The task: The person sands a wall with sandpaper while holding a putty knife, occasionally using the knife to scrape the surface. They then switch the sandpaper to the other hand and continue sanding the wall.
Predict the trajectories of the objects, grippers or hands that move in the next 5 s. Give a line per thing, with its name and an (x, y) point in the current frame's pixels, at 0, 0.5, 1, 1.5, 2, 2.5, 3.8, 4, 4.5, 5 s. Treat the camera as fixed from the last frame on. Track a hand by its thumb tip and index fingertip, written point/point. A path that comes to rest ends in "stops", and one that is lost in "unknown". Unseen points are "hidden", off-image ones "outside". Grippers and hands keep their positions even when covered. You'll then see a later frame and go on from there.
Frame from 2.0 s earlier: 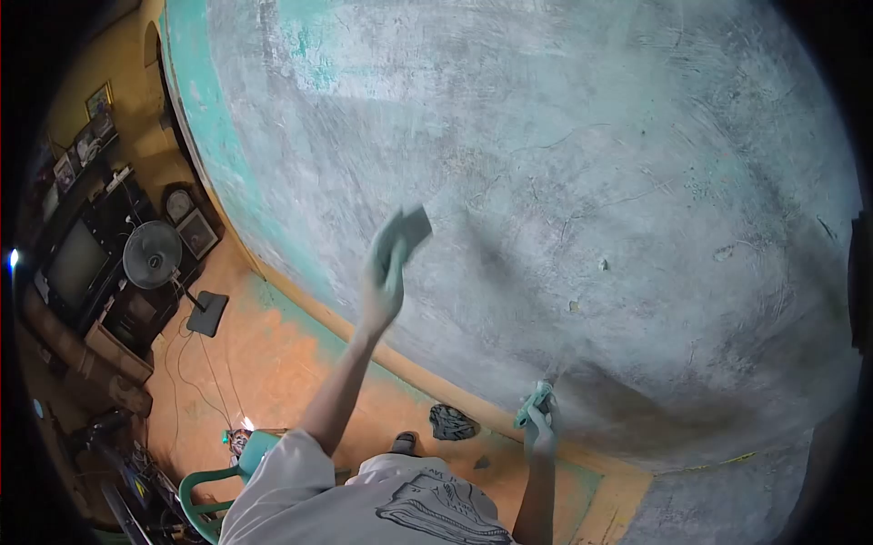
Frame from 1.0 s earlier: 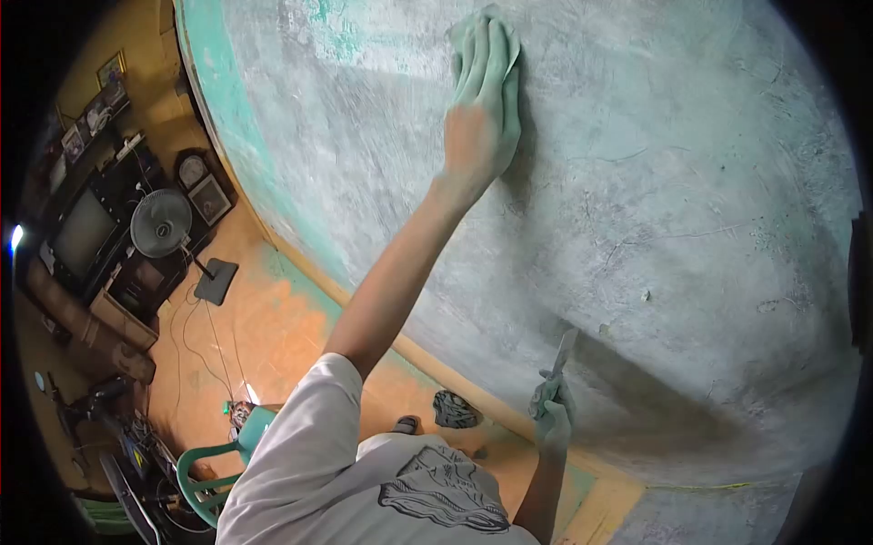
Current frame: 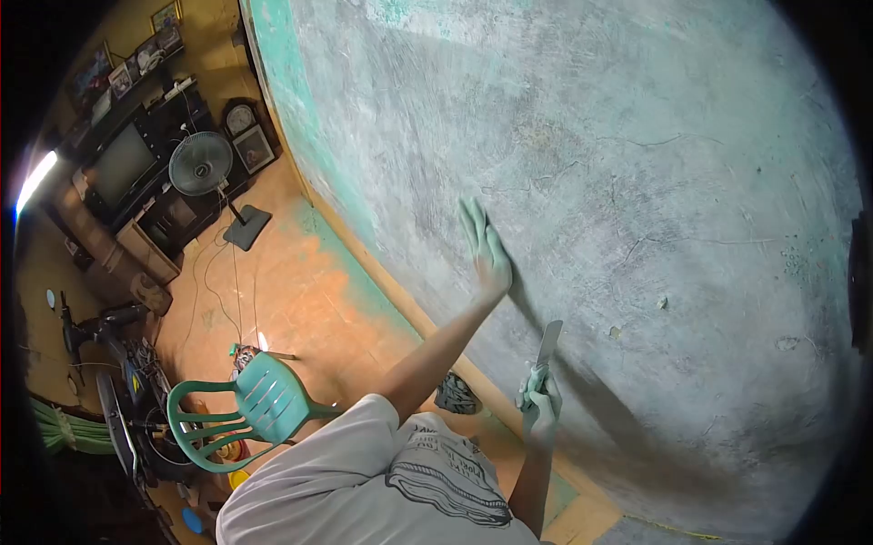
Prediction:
gray sandpaper piece: (475, 72) (459, 96) (425, 101) (440, 136) (454, 169) outside hidden hidden hidden outside
putty knife: (542, 362) (540, 349) (533, 327) (522, 332) (519, 331) (537, 366) (563, 412) (547, 396) (509, 375) (492, 384)
left hand: (489, 226)/(473, 194) (476, 115)/(463, 77) (437, 107)/(422, 78) (442, 210)/(429, 189) (463, 177)/(452, 149) outside unknown
right hand: (533, 393)/(531, 375) (528, 381)/(527, 358) (522, 358)/(523, 338) (509, 360)/(514, 335) (507, 358)/(508, 337) (530, 394)/(527, 373) (554, 434)/(552, 423) (540, 418)/(537, 406) (499, 398)/(497, 381) (487, 407)/(486, 395)

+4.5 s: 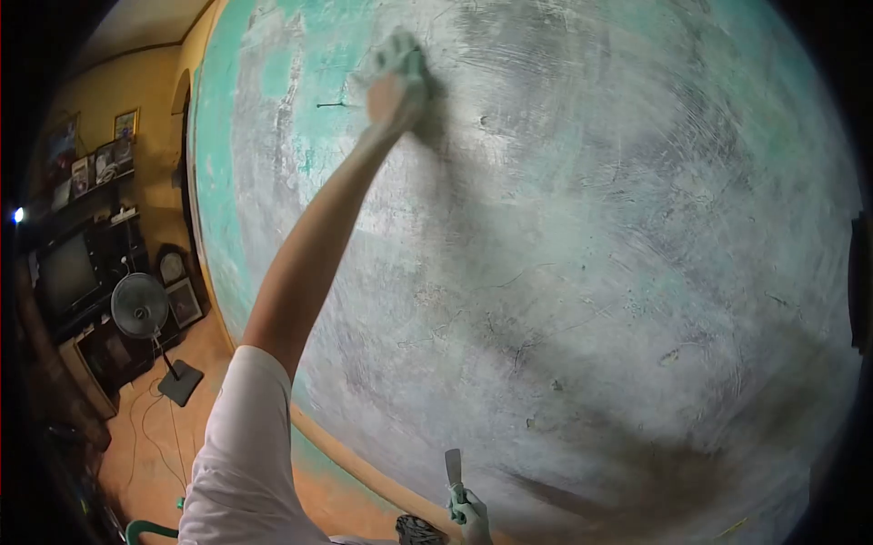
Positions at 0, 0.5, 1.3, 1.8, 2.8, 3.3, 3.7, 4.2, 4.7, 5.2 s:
gray sandpaper piece: (401, 57) (373, 88) (567, 127) (437, 49) (387, 258) (400, 457) (401, 492) (430, 499) (440, 477) (441, 363)
putty knife: (457, 485) (445, 496) (494, 536) (468, 516) (408, 449) (425, 449) (413, 467) (387, 468) (343, 428) (307, 338)
left hand: (418, 52)/(414, 40) (383, 89)/(378, 70) (560, 176)/(546, 164) (464, 48)/(443, 23) (379, 279)/(389, 255) (380, 439)/(397, 440) (397, 472)/(414, 476) (384, 471)/(393, 468) (339, 432)/(347, 431) (300, 345)/(309, 346)
right hand: (455, 505)/(448, 493) (447, 515)/(442, 506) outside (464, 536)/(459, 524) (403, 471)/(403, 454) (401, 474)/(401, 471) (411, 500)/(406, 501) (437, 508)/(433, 500) (449, 479)/(461, 476) (440, 371)/(443, 362)

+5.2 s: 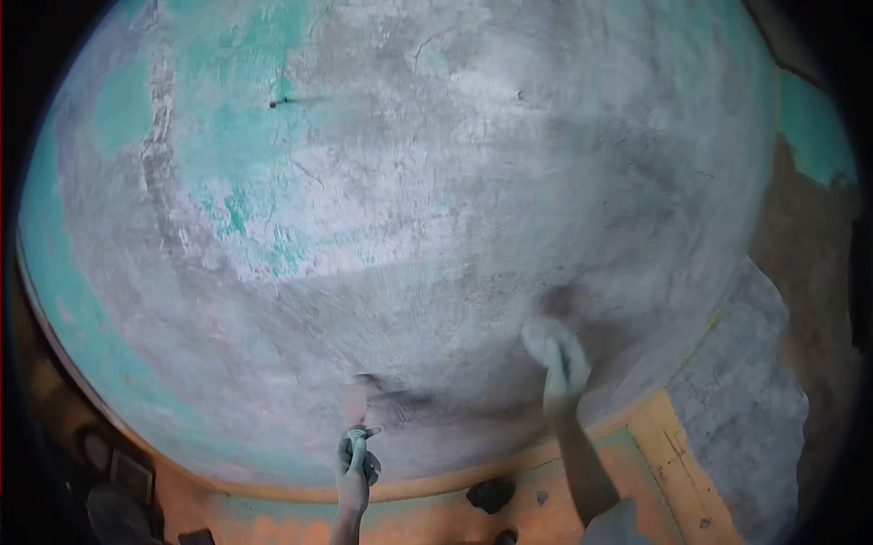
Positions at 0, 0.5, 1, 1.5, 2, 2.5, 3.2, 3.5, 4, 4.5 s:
gray sandpaper piece: (544, 338) outside outside outside outside outside outside outside outside outside
putty knife: (356, 426) (290, 372) (261, 389) (255, 366) (232, 346) (217, 342) (207, 344) (209, 343) (211, 351) (216, 355)
left hand: (360, 439)/(364, 432) (288, 387)/(296, 384) (256, 400)/(268, 403) (249, 382)/(261, 386) (228, 363)/(237, 364) (211, 356)/(222, 353) (202, 359)/(211, 367) (204, 358)/(213, 364) (206, 366)/(216, 370) (209, 369)/(220, 372)
right hand: (552, 343)/(544, 336) outside outside outside outside outside (390, 14)/outside outside outside (360, 3)/outside

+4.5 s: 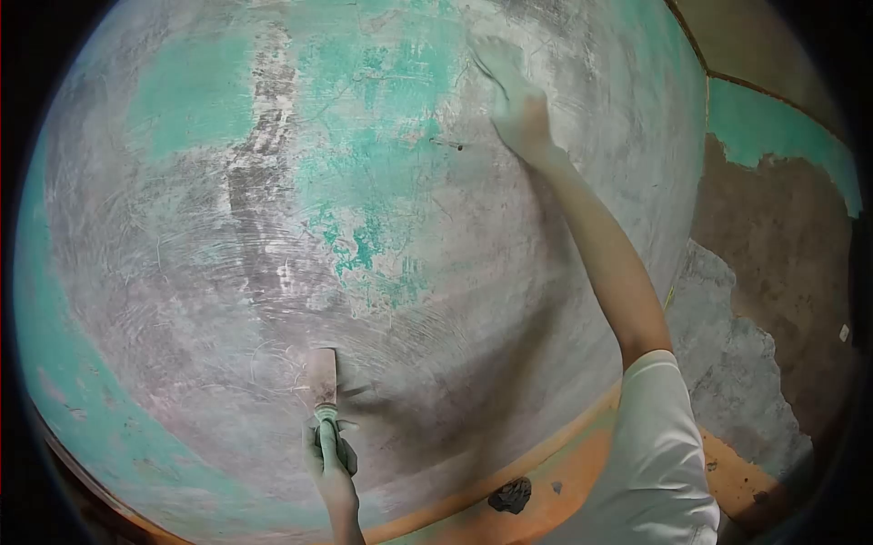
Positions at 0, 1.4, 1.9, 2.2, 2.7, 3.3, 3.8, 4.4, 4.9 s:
gray sandpaper piece: (492, 56) (509, 71) (538, 82) (498, 62) (486, 71) (527, 120) (528, 115) (550, 134) (549, 166)
putty knife: (325, 405) (325, 419) (325, 418) (331, 417) (338, 419) (339, 424) (352, 417) (359, 416) (372, 413)
left hand: (321, 423)/(334, 423) (322, 436)/(332, 436) (321, 437)/(333, 439) (328, 435)/(337, 433) (333, 436)/(344, 438) (338, 440)/(348, 442) (351, 432)/(361, 435) (360, 432)/(371, 423) (378, 427)/(387, 420)
right hand: (499, 73)/(480, 46) (514, 93)/(491, 62) (543, 102)/(523, 72) (506, 83)/(490, 54) (499, 94)/(480, 64) (542, 139)/(525, 112) (537, 131)/(520, 105) (556, 151)/(544, 130) (553, 184)/(542, 162)

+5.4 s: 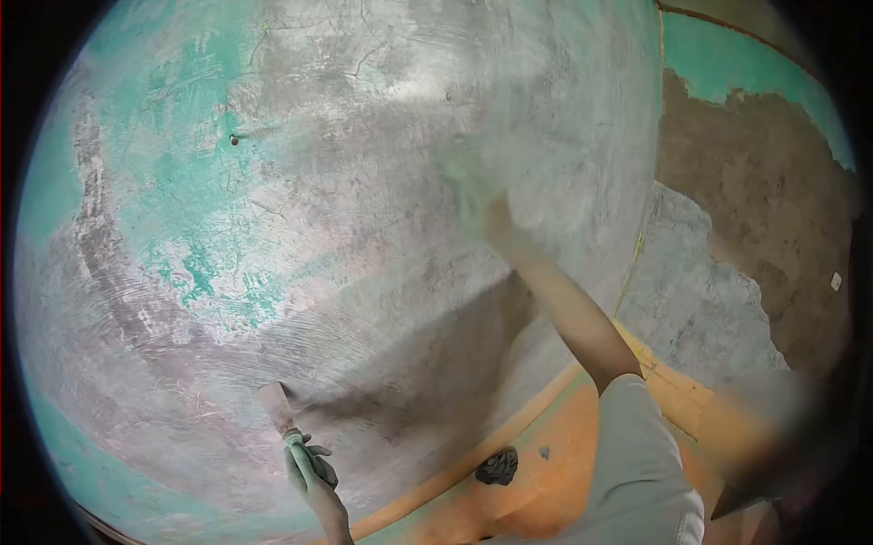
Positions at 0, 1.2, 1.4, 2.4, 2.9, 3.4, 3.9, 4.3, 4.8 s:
gray sandpaper piece: (460, 161) (509, 221) (535, 101) (477, 240) (356, 327) (109, 307) (61, 134) (50, 194) (50, 202)
putty knife: (289, 431) (333, 427) (328, 426) (293, 456) (219, 539) (164, 543) (122, 505) (118, 492) (111, 482)
left hand: (291, 446)/(306, 437) (335, 439)/(347, 433) (331, 438)/(342, 431) (297, 469)/(311, 461) outside/(235, 543) outside (126, 519)/(135, 512) (122, 504)/(129, 500) (113, 491)/(121, 494)
right hand: (465, 177)/(447, 154) (500, 225)/(499, 199) (533, 107)/(533, 84) (472, 254)/(461, 233) (368, 337)/(378, 310) (106, 302)/(110, 288) unknown

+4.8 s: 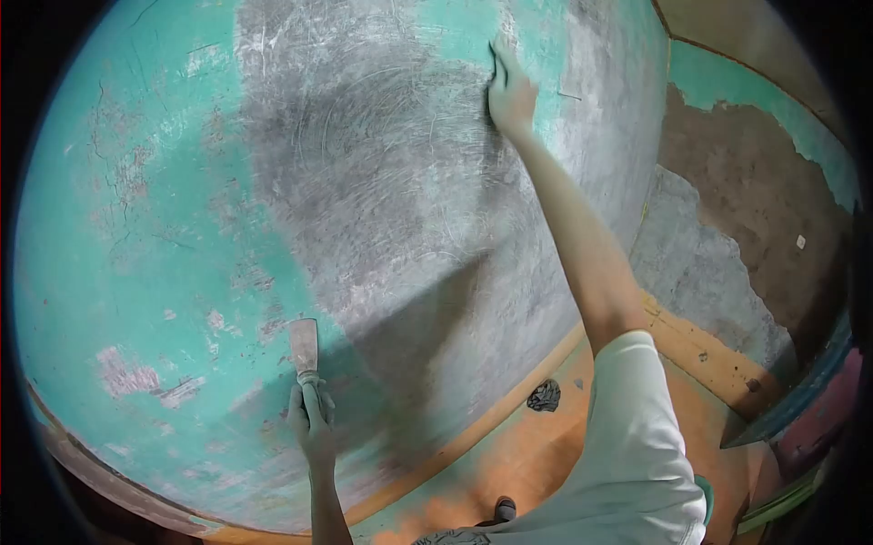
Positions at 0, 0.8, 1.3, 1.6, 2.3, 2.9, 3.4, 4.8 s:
putty knife: (307, 372) (310, 381) (306, 382) (310, 382) (307, 393) (311, 393) (318, 393) (319, 396)
left hand: (306, 386)/(322, 385) (307, 391)/(325, 392) (306, 395)/(323, 395) (309, 395)/(326, 394) (308, 404)/(326, 409) (312, 406)/(330, 412) (318, 406)/(336, 410) (318, 408)/(336, 405)
right hand: (492, 56)/(486, 34) (480, 44)/(470, 23) (496, 38)/(489, 20) (455, 76)/(436, 59) (450, 16)/outside (461, 40)/(440, 19) (478, 17)/outside (460, 10)/outside

